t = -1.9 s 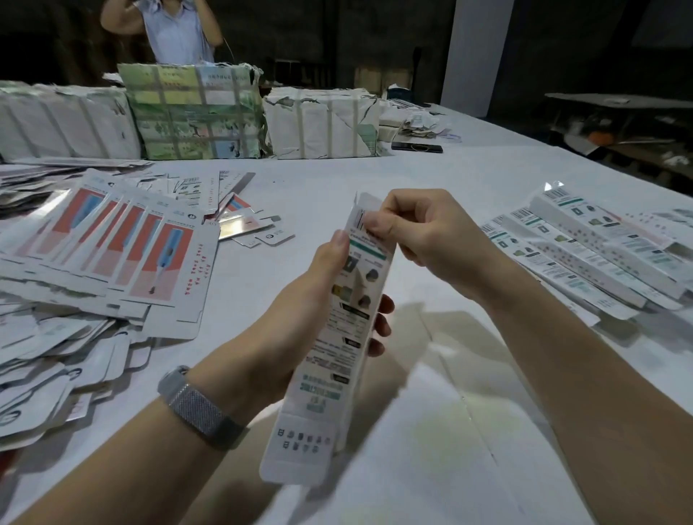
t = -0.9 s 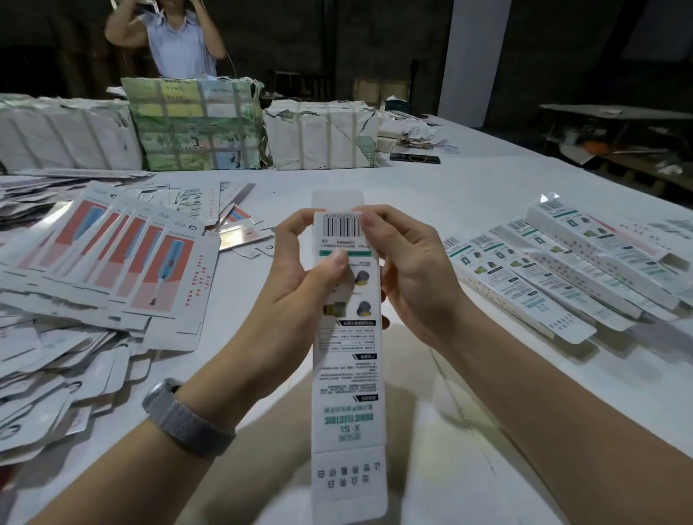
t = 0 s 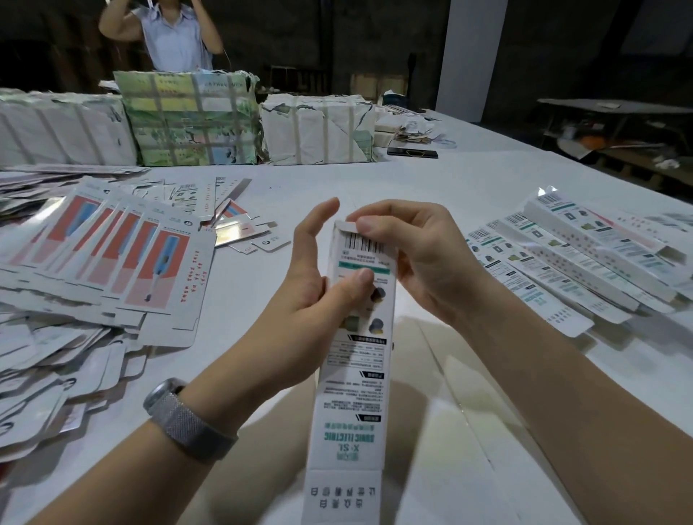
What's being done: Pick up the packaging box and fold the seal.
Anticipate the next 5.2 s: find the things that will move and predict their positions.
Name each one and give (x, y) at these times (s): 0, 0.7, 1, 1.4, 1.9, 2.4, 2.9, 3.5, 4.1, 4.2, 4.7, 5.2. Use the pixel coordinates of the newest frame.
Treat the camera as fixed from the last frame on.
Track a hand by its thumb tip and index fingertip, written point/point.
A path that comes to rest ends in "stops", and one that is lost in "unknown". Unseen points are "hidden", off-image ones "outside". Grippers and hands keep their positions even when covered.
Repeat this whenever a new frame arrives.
white toothbrush packaging box: (355, 368) (348, 380) (337, 382) (323, 385) (322, 389) (312, 383) (321, 378) (318, 368) (455, 268) (487, 202) (527, 286) (527, 286)
white toothbrush packaging box: (166, 275) (166, 275) (166, 275) (166, 275) (166, 275) (166, 275) (166, 275) (166, 275) (166, 275) (166, 275) (166, 275) (189, 254)
left hand: (365, 273)/(340, 197) (376, 295)/(370, 227) (369, 294)/(369, 220) (361, 282)/(368, 235) (359, 276)/(366, 235) (344, 245)/(347, 234) (336, 243)/(337, 238) (307, 227)/(304, 224) (295, 221)/(312, 214) (300, 231)/(318, 229) (287, 249)/(294, 241) (213, 294)/(200, 259)
right hand: (362, 224)/(350, 230) (392, 239)/(384, 250) (391, 245)/(376, 249) (395, 252)/(369, 248) (391, 244)/(373, 249) (371, 230)/(349, 239) (347, 231)/(339, 239) (320, 245)/(327, 196) (428, 204)/(434, 161) (477, 200)/(477, 166) (443, 227)/(431, 209) (306, 298)/(291, 288)

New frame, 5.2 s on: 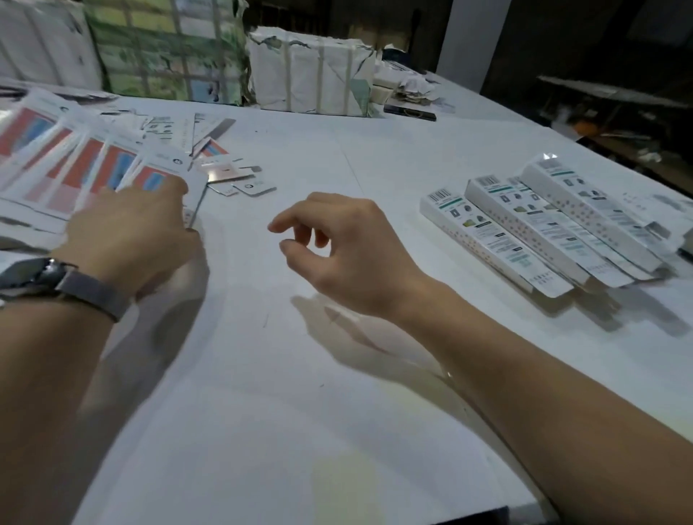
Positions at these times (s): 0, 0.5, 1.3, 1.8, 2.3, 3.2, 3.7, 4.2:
white toothbrush packaging box: (160, 184) (263, 164) (281, 259) (294, 271) (309, 280) (309, 291) (308, 295) (313, 313)
left hand: (188, 234)/(174, 194) (252, 178)/(242, 101) (282, 163)/(339, 191) (319, 176)/(349, 180) (332, 186)/(327, 154) (302, 193)/(305, 161) (316, 198)/(312, 153) (335, 207)/(337, 135)
right hand: (290, 240)/(274, 228) (312, 200)/(309, 166) (329, 197)/(324, 134) (345, 151)/(362, 178) (353, 145)/(374, 167) (336, 156)/(317, 178) (347, 166)/(340, 133) (354, 182)/(341, 164)

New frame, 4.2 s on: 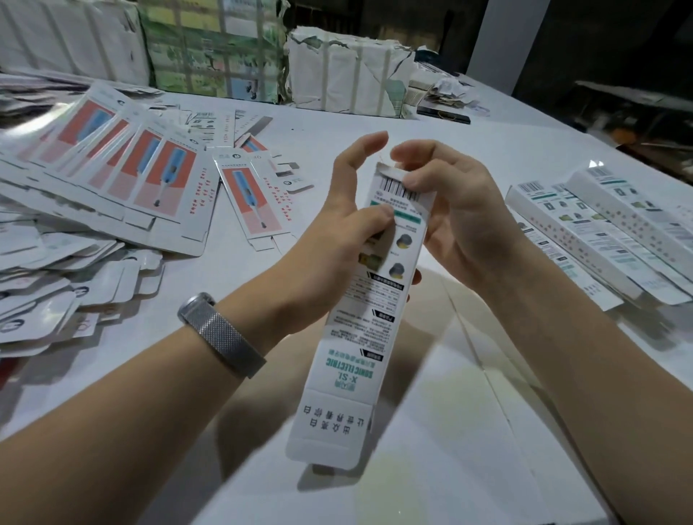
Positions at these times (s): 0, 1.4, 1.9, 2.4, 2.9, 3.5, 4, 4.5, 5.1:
white toothbrush packaging box: (366, 312) (359, 317) (357, 315) (401, 253) (597, 237) (606, 203) (623, 213) stops
white toothbrush packaging box: (254, 199) (254, 199) (254, 199) (254, 199) (254, 199) (254, 199) (254, 199) (249, 189) (286, 195)
left hand: (385, 207)/(393, 134) (377, 206)/(393, 160) (372, 197)/(384, 161) (353, 199)/(353, 110) (336, 195)/(362, 140) unknown
right hand: (405, 182)/(393, 164) (423, 171)/(395, 173) (406, 156)/(383, 168) (365, 202)/(373, 144) (566, 174)/(570, 137) (639, 163)/(627, 142) (398, 202)/(380, 195) (351, 244)/(337, 243) (355, 240)/(338, 241)

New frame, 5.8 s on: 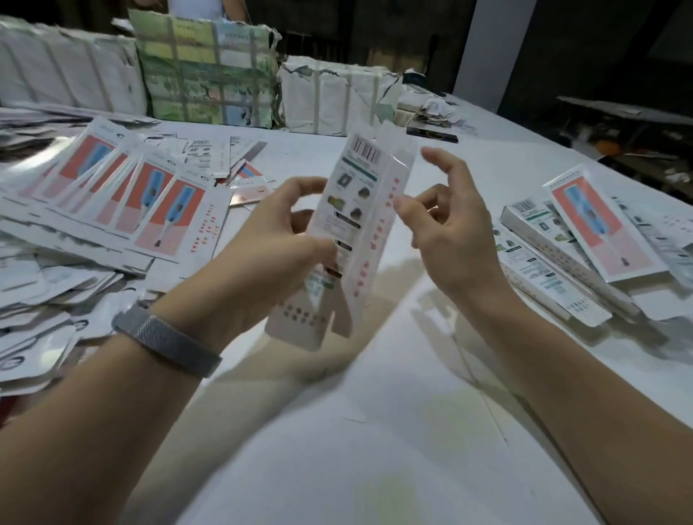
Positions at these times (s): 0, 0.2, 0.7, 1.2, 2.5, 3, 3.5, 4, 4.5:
white toothbrush packaging box: (346, 233) (357, 281) (336, 299) (332, 340) (365, 330) (361, 342) (361, 365) (359, 364) (348, 357)
left hand: (334, 253)/(345, 188) (362, 269)/(381, 208) (343, 205)/(389, 220) (348, 205)/(388, 229) (368, 218)/(367, 196) (372, 229)/(352, 186) (391, 248)/(375, 196) (399, 256)/(392, 197) (376, 233)/(378, 215)
right hand: (397, 190)/(415, 147) (389, 204)/(392, 160) (374, 229)/(361, 183) (366, 213)/(380, 235) (385, 205)/(380, 204) (388, 221)/(404, 177) (393, 220)/(380, 220) (402, 211)/(403, 224) (408, 212)/(381, 213)

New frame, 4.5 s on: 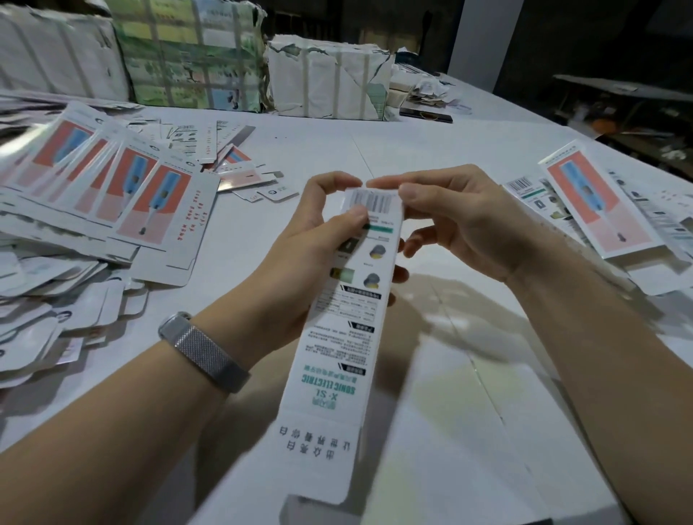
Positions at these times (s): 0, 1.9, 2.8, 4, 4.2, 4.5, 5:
white toothbrush packaging box: (341, 341) (643, 175) stops
white toothbrush packaging box: (162, 210) hidden (273, 184) (339, 274) (354, 288) (360, 285) (374, 291)
left hand: (366, 213)/(369, 194) (375, 228)/(376, 195) (254, 220)/(276, 168) (336, 206)/(372, 200) (373, 220)/(395, 217) (379, 226)/(410, 217) (387, 214)/(375, 168)
right hand: (399, 190)/(372, 193) (590, 129)/(577, 100) (345, 241)/(328, 232) (365, 204)/(375, 180) (389, 173)/(407, 195) (415, 172)/(423, 205) (410, 164)/(435, 170)

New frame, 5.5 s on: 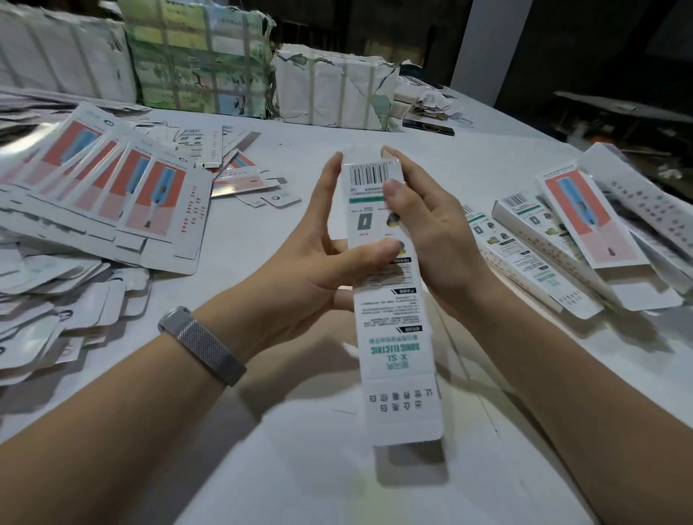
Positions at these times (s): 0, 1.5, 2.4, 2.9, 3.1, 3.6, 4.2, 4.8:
white toothbrush packaging box: (388, 298) (366, 339) (361, 344) (353, 337) (360, 324) (401, 256) (689, 207) (689, 207)
left hand: (397, 249)/(347, 151) (382, 214)/(380, 190) (379, 218)/(375, 203) (356, 206)/(357, 200) (350, 196)/(350, 190) (341, 176)/(332, 145) (277, 188)/(286, 188) (217, 229)/(201, 200)
right hand: (387, 183)/(375, 153) (388, 194)/(390, 196) (399, 187)/(386, 212) (392, 199)/(365, 200) (370, 201)/(356, 183) (373, 232)/(385, 161) (512, 234)/(500, 221) (373, 226)/(372, 223)

